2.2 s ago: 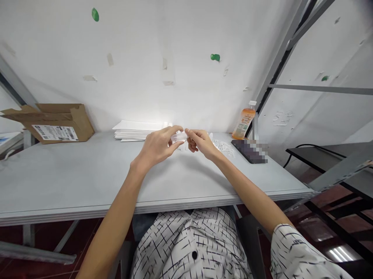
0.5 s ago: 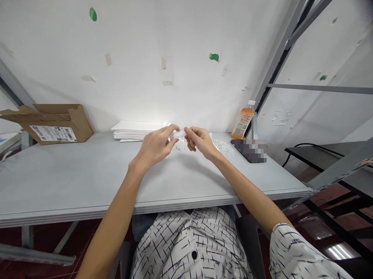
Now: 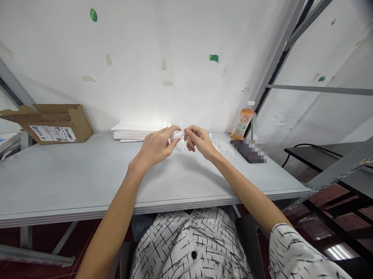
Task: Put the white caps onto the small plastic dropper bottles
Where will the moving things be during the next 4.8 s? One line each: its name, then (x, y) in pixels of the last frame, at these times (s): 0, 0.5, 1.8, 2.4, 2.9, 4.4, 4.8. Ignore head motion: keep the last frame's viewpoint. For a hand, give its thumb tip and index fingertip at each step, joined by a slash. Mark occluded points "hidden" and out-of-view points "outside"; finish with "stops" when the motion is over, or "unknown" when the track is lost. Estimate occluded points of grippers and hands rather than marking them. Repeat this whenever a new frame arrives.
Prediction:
white bottle cap: (184, 134) (184, 134) (220, 128) (206, 141) (206, 143) hidden hidden
left hand: (178, 138)/(181, 132) (179, 135)/(177, 137) (179, 136)/(176, 134) (177, 137)/(176, 134) (179, 137)/(177, 135) (178, 139)/(181, 135) (179, 139)/(177, 143)
right hand: (184, 128)/(186, 137) (184, 129)/(186, 137) (220, 128)/(218, 129) (206, 141)/(206, 141) (206, 144)/(205, 142) (180, 133)/(179, 138) (183, 130)/(185, 137)

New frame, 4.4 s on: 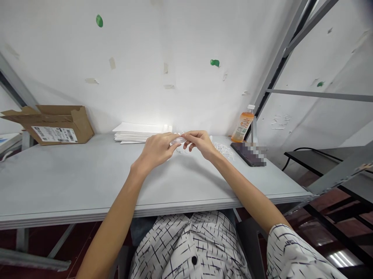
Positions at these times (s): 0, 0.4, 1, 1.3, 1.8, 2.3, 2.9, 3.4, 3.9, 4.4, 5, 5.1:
small plastic dropper bottle: (177, 140) (180, 140) (180, 138) (174, 139) (174, 140) (174, 140) (176, 140) (174, 135) (193, 125) (189, 138) stops
white dropper tip: (184, 139) (186, 138) (188, 135) (214, 123) (222, 137) (216, 144) hidden hidden hidden hidden hidden hidden
left hand: (180, 141)/(182, 137) (181, 141)/(178, 145) (180, 141)/(174, 148) (175, 141)/(172, 145) (175, 142)/(173, 145) (176, 142)/(174, 145) (178, 142)/(174, 147) (179, 137)/(175, 140) (169, 136)/(169, 136) (164, 142)/(169, 141) stops
right hand: (182, 136)/(181, 140) (184, 133)/(186, 139) (184, 128)/(185, 135) (215, 119)/(214, 123) (223, 137)/(221, 137) (219, 144)/(218, 142) (213, 128)/(212, 132) (180, 130)/(179, 131) (193, 123)/(190, 123) (191, 136)/(187, 136) stops

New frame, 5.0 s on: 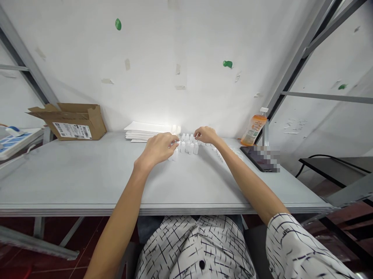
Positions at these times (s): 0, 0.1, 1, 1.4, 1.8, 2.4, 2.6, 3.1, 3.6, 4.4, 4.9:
small plastic dropper bottle: (175, 155) (175, 155) (175, 155) (176, 153) (184, 142) (182, 139) (180, 140) (180, 140) (180, 140) (180, 140) (183, 139)
white bottle cap: hidden hidden (176, 147) (176, 145) (185, 137) (187, 137) (185, 138) (186, 137) stops
left hand: (176, 143)/(179, 143) (175, 144)/(179, 143) (170, 144)/(176, 146) (171, 143)/(177, 147) (184, 143)/(185, 140) (185, 139)/(186, 139) (185, 139)/(186, 139) (186, 138)/(185, 139) (185, 137)/(183, 140) (186, 138)/(184, 141) (187, 138)/(186, 137)
right hand: (198, 138)/(195, 138) (199, 136)/(195, 137) (179, 148)/(175, 145) (178, 147)/(176, 148) (188, 140)/(187, 142) (189, 137)/(186, 138) (189, 139)/(184, 139) (189, 137)/(185, 138) (189, 135)/(185, 137) (190, 136)/(187, 138) (193, 136)/(189, 138)

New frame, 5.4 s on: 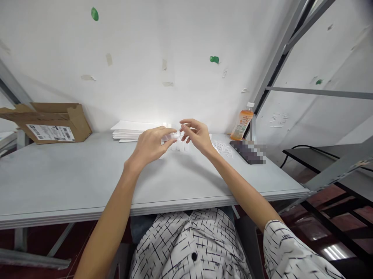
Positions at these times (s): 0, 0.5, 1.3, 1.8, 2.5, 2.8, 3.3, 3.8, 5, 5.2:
white bottle cap: (181, 134) (177, 134) (178, 134) (178, 133) (177, 130) (180, 129) (201, 126) (209, 141) hidden hidden
left hand: (175, 138)/(177, 133) (175, 136)/(172, 135) (176, 136)/(176, 135) (174, 132)/(173, 141) (176, 130)/(173, 132) (175, 135)/(176, 128) (173, 132)/(171, 131) (174, 134)/(172, 134) (174, 137)/(175, 134) (176, 138)/(178, 134)
right hand: (181, 125)/(179, 124) (174, 128)/(181, 141) (175, 127)/(181, 140) (175, 130)/(177, 138) (176, 131)/(174, 133) (180, 123)/(182, 135) (199, 127)/(199, 127) (210, 141)/(210, 142) (191, 126)/(188, 126) (185, 134)/(177, 132)

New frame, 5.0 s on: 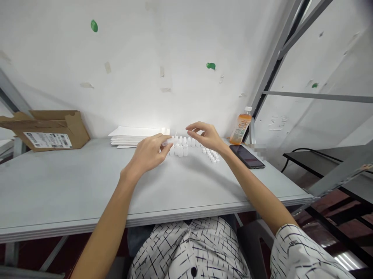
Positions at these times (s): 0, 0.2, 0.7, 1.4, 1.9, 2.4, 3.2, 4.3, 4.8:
small plastic dropper bottle: (170, 141) (173, 142) (174, 143) (176, 143) (178, 145) (176, 145) (164, 140) (165, 142) (166, 144)
white dropper tip: (177, 140) (179, 140) (181, 142) (184, 143) (188, 141) (189, 139) (214, 125) (219, 143) hidden
left hand: (172, 143)/(173, 140) (173, 144)/(176, 140) (175, 143)/(177, 141) (178, 142)/(181, 146) (182, 146)/(182, 154) (179, 144)/(176, 154) (167, 140)/(167, 139) (169, 142)/(169, 142) (170, 146)/(171, 141)
right hand: (189, 132)/(186, 132) (183, 140)/(175, 138) (175, 146)/(176, 148) (184, 144)/(187, 148) (189, 139)/(191, 144) (190, 138)/(191, 143) (216, 126)/(216, 129) (220, 144)/(218, 145) (198, 136)/(198, 140)

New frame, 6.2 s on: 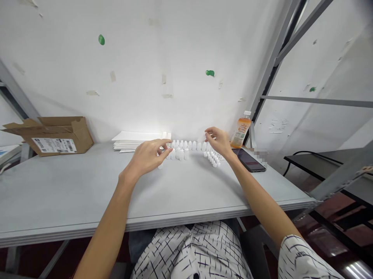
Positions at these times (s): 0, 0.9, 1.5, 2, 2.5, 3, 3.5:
small plastic dropper bottle: (206, 137) (191, 146) hidden hidden hidden hidden hidden
small plastic dropper bottle: (161, 165) (161, 165) (161, 165) (158, 163) (169, 148) (177, 148) (175, 148)
left hand: (172, 148)/(172, 145) (169, 148)/(170, 145) (164, 143)/(166, 143) (158, 139)/(162, 141) (160, 142)/(165, 140) (182, 149)/(183, 147) (178, 147)/(179, 147)
right hand: (206, 134)/(204, 134) (192, 144)/(190, 145) (194, 133)/(191, 133) (162, 155)/(158, 156) (174, 146)/(172, 148) (182, 143)/(184, 146) (182, 144)/(179, 143)

